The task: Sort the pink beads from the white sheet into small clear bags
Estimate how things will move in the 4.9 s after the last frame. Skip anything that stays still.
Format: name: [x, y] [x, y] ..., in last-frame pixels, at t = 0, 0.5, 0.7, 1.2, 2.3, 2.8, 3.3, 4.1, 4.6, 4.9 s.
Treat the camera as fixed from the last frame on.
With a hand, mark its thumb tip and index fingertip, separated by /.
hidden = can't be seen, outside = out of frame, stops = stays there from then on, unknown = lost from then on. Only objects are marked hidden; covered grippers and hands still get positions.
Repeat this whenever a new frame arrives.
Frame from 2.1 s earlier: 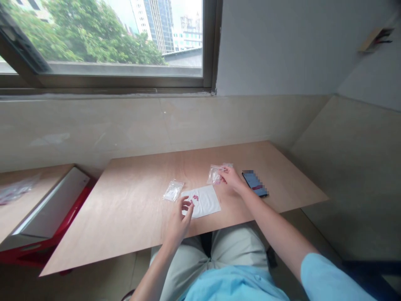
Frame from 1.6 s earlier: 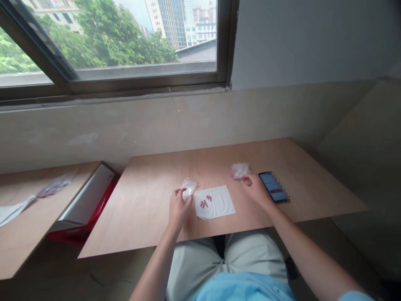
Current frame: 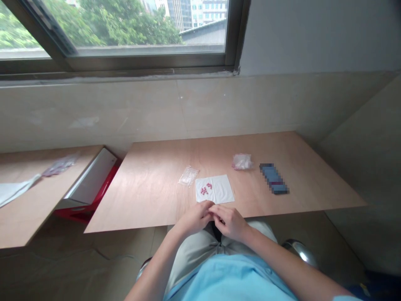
left hand: [210, 216]/[216, 213] [213, 225]/[217, 221] [212, 225]/[216, 220] [199, 207]/[202, 203] [200, 201]/[201, 198] [204, 199]/[205, 197] [203, 197]/[203, 195] [203, 197]/[203, 196] [199, 190]/[200, 190] [197, 187]/[199, 188]
right hand: [217, 218]/[207, 213] [215, 233]/[211, 229] [214, 231]/[209, 228] [207, 215]/[196, 209] [211, 198]/[211, 199] [212, 189]/[210, 190] [213, 198]/[206, 191] [211, 189]/[210, 191] [208, 200]/[202, 196] [208, 199]/[205, 198]

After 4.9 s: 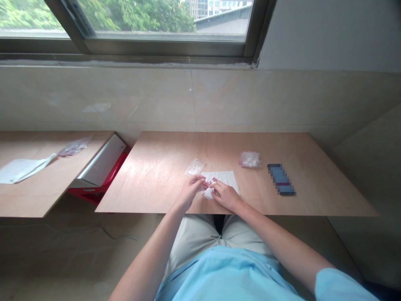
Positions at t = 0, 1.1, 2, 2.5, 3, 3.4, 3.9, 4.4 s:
small clear zip bag: [202, 187] [203, 187] [204, 187] [208, 188] [206, 187] [206, 188] [206, 188] [210, 190]
left hand: [205, 179]/[206, 180] [207, 181]/[207, 181] [208, 182]/[208, 182] [215, 187]/[214, 186] [213, 184]/[212, 184] [212, 182]/[209, 183] [211, 183]/[210, 183] [219, 191]/[218, 190]
right hand: [213, 192]/[210, 190] [215, 191]/[210, 187] [213, 192]/[210, 190] [217, 177]/[215, 179] [222, 181]/[220, 182] [221, 186]/[217, 182] [220, 186]/[219, 186] [219, 181]/[216, 181]

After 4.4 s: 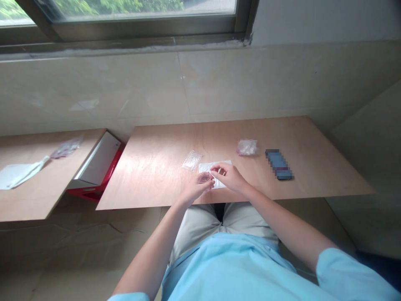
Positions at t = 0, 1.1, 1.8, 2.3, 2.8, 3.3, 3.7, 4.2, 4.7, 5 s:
small clear zip bag: [207, 181] [205, 182] [207, 184] [207, 185] [196, 184] [185, 174] [182, 173] [184, 173] [194, 183] [205, 192]
left hand: [216, 181]/[215, 180] [211, 176]/[210, 176] [212, 179]/[212, 177] [213, 179]/[212, 177] [203, 174]/[202, 175] [192, 169]/[192, 172] [190, 168]/[191, 171] [192, 168]/[191, 170] [198, 174]/[198, 175] [213, 189]/[213, 187]
right hand: [215, 172]/[212, 171] [218, 177]/[216, 176] [217, 166]/[216, 169] [218, 169]/[216, 172] [178, 145]/[174, 139] [155, 139]/[154, 138] [159, 137]/[157, 139] [157, 136]/[155, 138] [191, 170]/[187, 170] [203, 182]/[199, 184]

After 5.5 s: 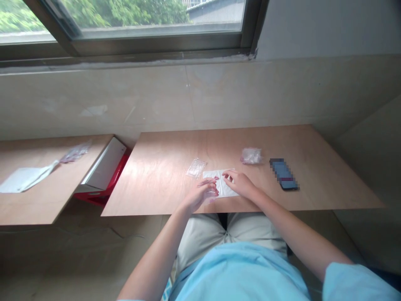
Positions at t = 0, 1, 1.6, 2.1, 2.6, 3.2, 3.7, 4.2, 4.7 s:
small clear zip bag: [212, 193] [210, 192] [211, 192] [215, 194] [216, 195] [221, 197] [225, 197] stops
left hand: [215, 186]/[216, 183] [214, 185]/[215, 183] [217, 188]/[216, 186] [221, 191]/[221, 188] [222, 190]/[219, 190] [224, 191]/[226, 190] [226, 193]/[226, 194] [225, 195]/[224, 196] [224, 192]/[224, 193]
right hand: [226, 179]/[222, 177] [223, 184]/[220, 182] [222, 179]/[222, 182] [221, 186]/[216, 185] [221, 187]/[218, 187] [228, 190]/[229, 192] [230, 193]/[230, 196] [228, 195]/[228, 197] [230, 193]/[230, 195]

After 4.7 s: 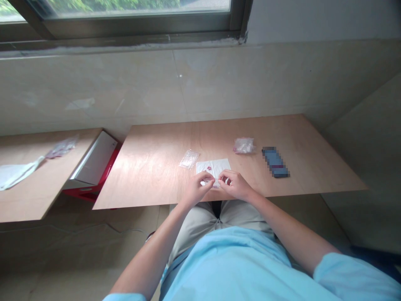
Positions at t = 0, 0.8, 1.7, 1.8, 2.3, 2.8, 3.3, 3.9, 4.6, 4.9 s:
small clear zip bag: [216, 185] [215, 183] [215, 183] [215, 182] [215, 180] [216, 181] [215, 184] [212, 184] [214, 177] [240, 142]
left hand: [215, 180]/[215, 182] [214, 178]/[214, 181] [214, 178]/[217, 179] [213, 177]/[218, 176] [210, 173]/[215, 173] [213, 176]/[213, 179] [214, 179]/[214, 182] [212, 176]/[208, 181] [206, 170]/[208, 166] [204, 172]/[205, 171]
right hand: [220, 181]/[220, 183] [220, 180]/[220, 182] [220, 178]/[219, 180] [220, 176]/[220, 178] [222, 174]/[221, 175] [221, 175]/[222, 178] [217, 179]/[218, 181] [217, 178]/[222, 182] [221, 169]/[222, 170] [244, 137]/[245, 136]

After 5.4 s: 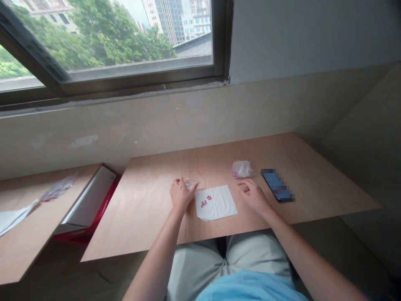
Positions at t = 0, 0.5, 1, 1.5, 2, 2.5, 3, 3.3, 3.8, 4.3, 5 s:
small clear zip bag: [189, 184] [193, 188] [214, 236] [207, 228] [201, 221] [194, 211] [196, 214] [194, 211] [190, 213] stops
left hand: [195, 185]/[186, 181] [199, 190]/[194, 180] [221, 241]/[223, 218] [215, 241]/[220, 237] [201, 222]/[204, 218] [197, 212]/[198, 211] [199, 213]/[200, 209] [200, 210]/[201, 207] [195, 208]/[196, 205] [196, 210]/[197, 205] [199, 205]/[200, 202]
right hand: [241, 188]/[239, 186] [231, 202]/[228, 201] [225, 247]/[213, 245] [221, 255]/[217, 249] [216, 236]/[203, 228] [214, 211]/[208, 205] [211, 205]/[212, 207] [202, 201]/[200, 204] [207, 204]/[205, 204] [208, 203]/[206, 201] [204, 198]/[202, 199]

